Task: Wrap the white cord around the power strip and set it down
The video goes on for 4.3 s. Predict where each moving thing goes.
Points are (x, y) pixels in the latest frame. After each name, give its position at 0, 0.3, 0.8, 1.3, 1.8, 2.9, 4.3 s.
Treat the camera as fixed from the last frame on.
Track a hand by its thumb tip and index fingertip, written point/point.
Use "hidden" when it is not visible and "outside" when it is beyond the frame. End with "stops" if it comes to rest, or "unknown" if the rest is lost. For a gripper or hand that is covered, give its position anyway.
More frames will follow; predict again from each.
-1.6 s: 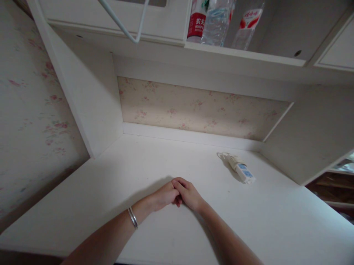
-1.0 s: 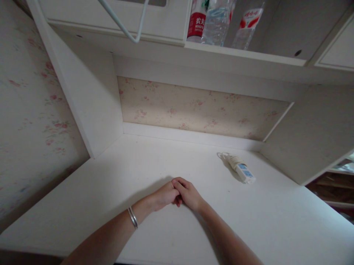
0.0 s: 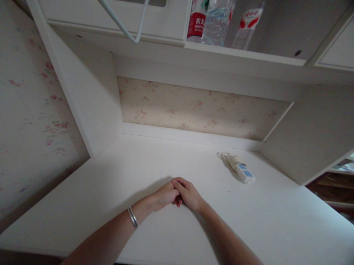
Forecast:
white power strip with cord: (241, 169) (241, 169) (241, 169) (241, 169) (241, 169) (241, 169) (223, 161)
left hand: (182, 195)/(187, 195) (181, 196)/(187, 195) (181, 196)/(187, 194) (182, 196)/(187, 195) (181, 196)/(187, 194) (186, 192)/(185, 196) (186, 186)/(186, 189)
right hand: (174, 181)/(171, 188) (174, 181)/(171, 188) (175, 181)/(171, 188) (174, 181)/(171, 187) (175, 181)/(171, 188) (187, 173)/(184, 177) (223, 164)/(229, 166)

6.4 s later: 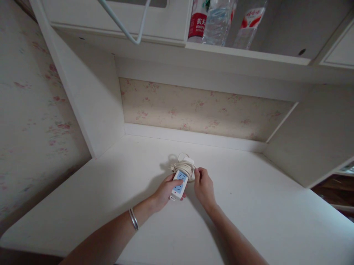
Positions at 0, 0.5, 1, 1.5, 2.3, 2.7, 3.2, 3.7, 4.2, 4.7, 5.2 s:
white power strip with cord: (181, 177) (182, 179) (181, 183) (183, 185) (180, 171) (181, 171) (191, 188) (187, 186) (180, 172) (181, 173) (187, 182)
left hand: (183, 181)/(185, 178) (182, 179)/(186, 180) (183, 184)/(185, 185) (185, 186)/(187, 187) (177, 174)/(183, 176) (177, 173)/(182, 176) (185, 191)/(190, 190) (185, 188)/(189, 189) (177, 174)/(181, 173) (180, 177)/(182, 175) (181, 185)/(186, 184)
right hand: (197, 170)/(195, 171) (202, 169)/(200, 170) (194, 171)/(193, 172) (203, 168)/(199, 173) (208, 165)/(209, 169) (205, 165)/(207, 169) (207, 167)/(207, 167) (213, 164)/(216, 167) (210, 165)/(212, 166) (202, 167)/(197, 162) (194, 172)/(192, 175)

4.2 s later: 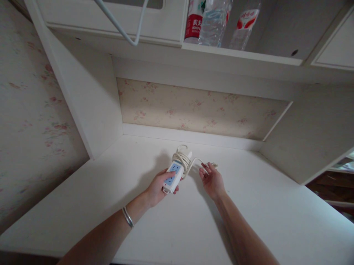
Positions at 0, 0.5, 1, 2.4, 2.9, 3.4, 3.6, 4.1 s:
white power strip with cord: (178, 171) (179, 172) (184, 181) (188, 188) (178, 173) (187, 186) (189, 188) (182, 182)
left hand: (175, 173)/(179, 172) (178, 176)/(180, 174) (179, 184)/(184, 183) (182, 193)/(187, 191) (174, 174)/(179, 173) (179, 191)/(186, 187) (182, 195)/(187, 190) (180, 186)/(183, 183)
right hand: (208, 164)/(209, 164) (199, 165)/(195, 161) (192, 171)/(190, 174) (207, 164)/(205, 164) (214, 162)/(209, 163) (204, 167)/(202, 166) (207, 167)/(208, 161) (214, 163)/(213, 160)

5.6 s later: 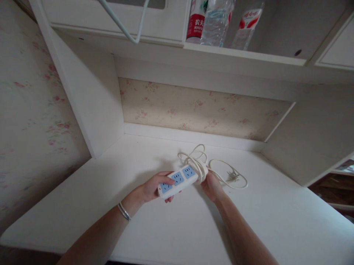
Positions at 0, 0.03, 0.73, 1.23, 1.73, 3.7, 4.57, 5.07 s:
white power strip with cord: (181, 179) (182, 181) (177, 172) (179, 200) (162, 169) (127, 163) (118, 160) (124, 160)
left hand: (174, 183)/(181, 181) (175, 186)/(182, 183) (173, 176)/(179, 174) (175, 202)/(184, 198) (162, 170)/(163, 169) unknown
right hand: (200, 166)/(198, 165) (201, 166)/(198, 165) (212, 162)/(206, 162) (222, 161)/(221, 162) (236, 164)/(236, 168) (218, 180)/(220, 177) (217, 179)/(220, 183) (218, 180)/(219, 183)

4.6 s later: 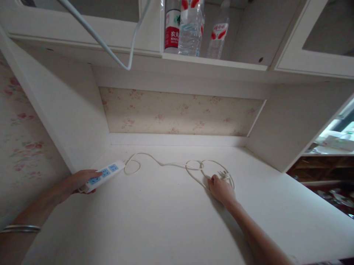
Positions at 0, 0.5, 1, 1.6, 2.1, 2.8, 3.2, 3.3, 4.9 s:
right hand: (210, 179)/(213, 182) (211, 180)/(212, 182) (210, 180)/(211, 183) (230, 175)/(231, 178) (228, 174)/(229, 176) (190, 180)/(189, 180) (218, 170)/(219, 170) (214, 172)/(215, 174) (231, 182)/(232, 180)

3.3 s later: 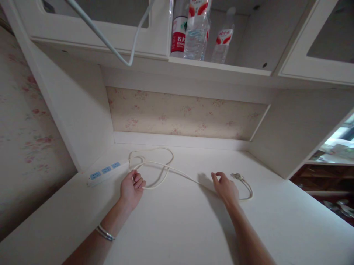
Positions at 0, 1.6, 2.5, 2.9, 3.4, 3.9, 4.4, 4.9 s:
left hand: (139, 171)/(137, 174) (153, 176)/(154, 179) (153, 176)/(153, 171) (149, 176)/(150, 171) (151, 178)/(148, 169) (157, 183)/(156, 178) (159, 179)/(159, 181) (164, 180)/(166, 188)
right hand: (215, 175)/(216, 176) (232, 186)/(233, 184) (231, 179)/(232, 170) (220, 176)/(218, 170) (219, 172)/(218, 169) (214, 176)/(216, 164) (172, 193)/(170, 184) (166, 187)/(163, 175)

